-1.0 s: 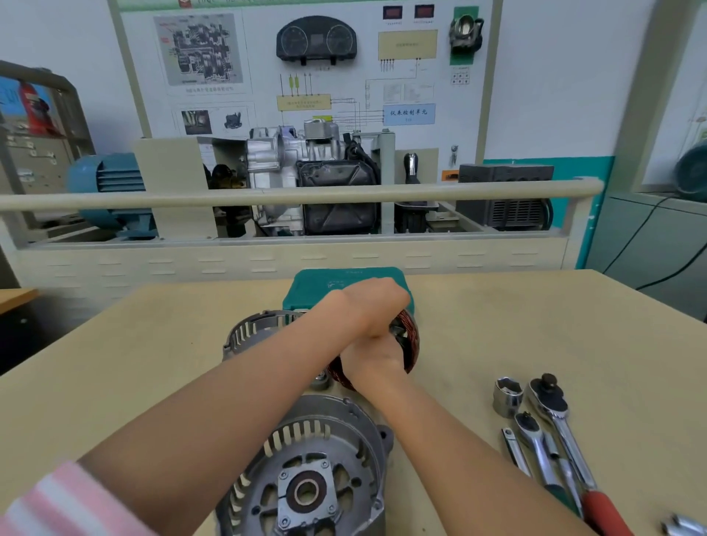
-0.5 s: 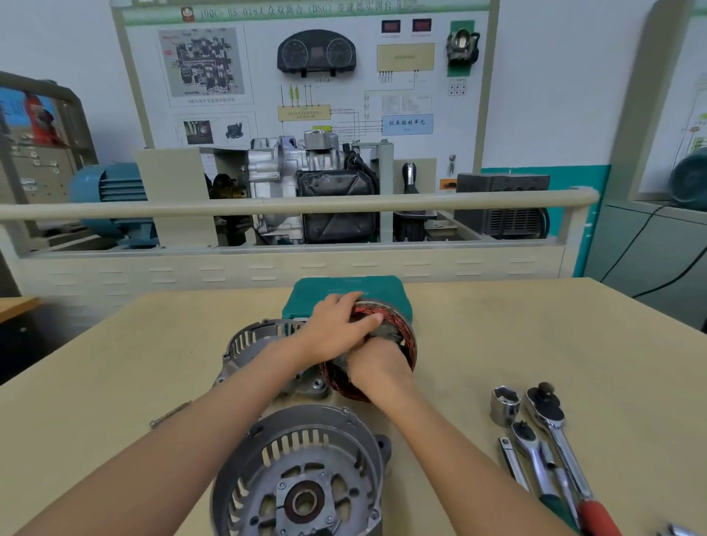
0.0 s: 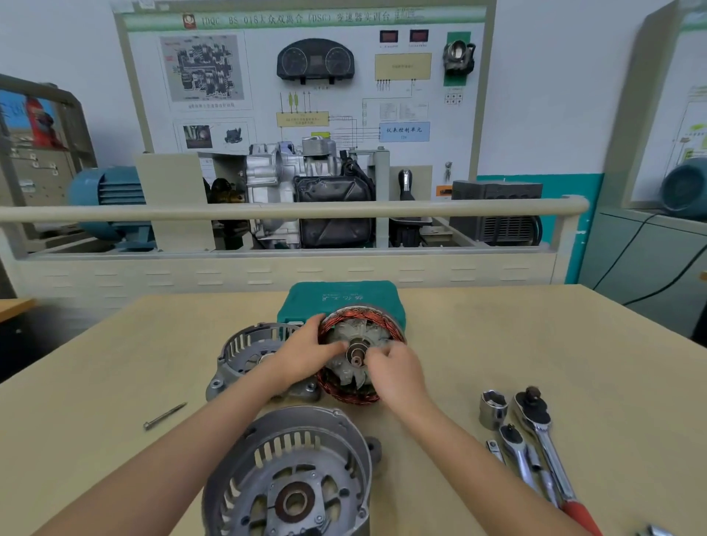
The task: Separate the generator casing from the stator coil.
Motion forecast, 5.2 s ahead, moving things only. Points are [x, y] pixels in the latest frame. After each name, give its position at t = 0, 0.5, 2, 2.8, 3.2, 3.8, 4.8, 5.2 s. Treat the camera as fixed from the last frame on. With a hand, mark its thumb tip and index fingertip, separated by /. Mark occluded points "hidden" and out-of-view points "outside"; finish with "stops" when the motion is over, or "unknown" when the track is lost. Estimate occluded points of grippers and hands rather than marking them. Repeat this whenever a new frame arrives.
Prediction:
stator ring with copper windings: [360, 355] [359, 355] [383, 364] [386, 381] [403, 383] [402, 387] [422, 407] [405, 417]
generator rotor with fan and shaft: [358, 351] [358, 350] [382, 359] [386, 369] [395, 364] [392, 373] [365, 338] [373, 327]
left hand: [350, 341]/[327, 312] [341, 343]/[324, 337] [360, 340]/[334, 330] [345, 358]/[336, 348] [397, 347]/[357, 348] [393, 323]/[384, 347] [362, 293]/[346, 311] [390, 334]/[359, 293]
right hand: [376, 345]/[373, 354] [376, 344]/[397, 335] [399, 345]/[411, 344] [420, 359]/[418, 366] [425, 356]/[422, 364] [426, 355]/[416, 343] [439, 378]/[452, 377] [419, 353]/[437, 372]

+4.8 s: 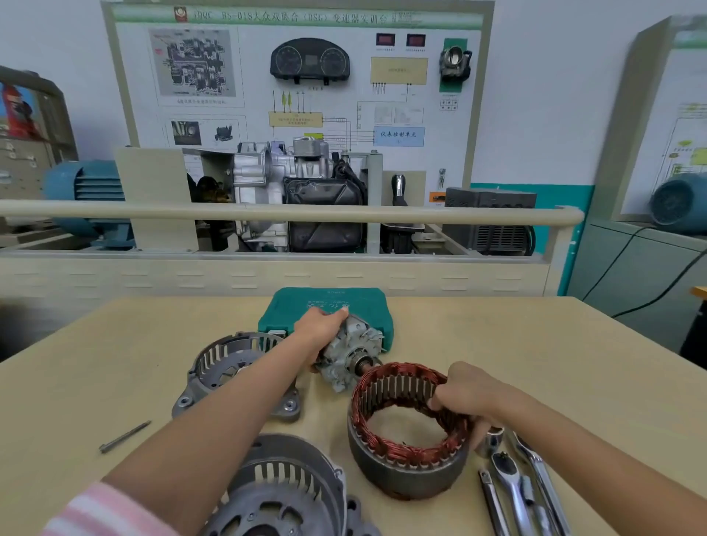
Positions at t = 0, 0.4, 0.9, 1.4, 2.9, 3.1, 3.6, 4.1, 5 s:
stator ring with copper windings: [409, 429] [390, 441] [390, 442] [390, 442] [396, 439] [395, 439] [394, 522] stops
generator rotor with fan and shaft: [350, 354] [359, 342] [347, 346] [343, 349] [339, 376] stops
slotted generator casing with white hub: [235, 374] [235, 374] [235, 374] [235, 374] [252, 394] [246, 398] stops
left hand: [349, 303]/[331, 321] [378, 348]/[345, 303] [354, 341]/[355, 305] [340, 348]/[358, 314] [250, 389]/[246, 351] [233, 414]/[216, 366] [182, 419]/[178, 380] outside/[77, 479] [214, 509]/[174, 385]
right hand: [429, 398]/[442, 397] [408, 371]/[426, 392] [346, 348]/[350, 345] [350, 357]/[361, 332] [397, 374]/[406, 370] [419, 392]/[410, 360] [290, 412]/[296, 359] outside/[199, 534] outside/[220, 513]

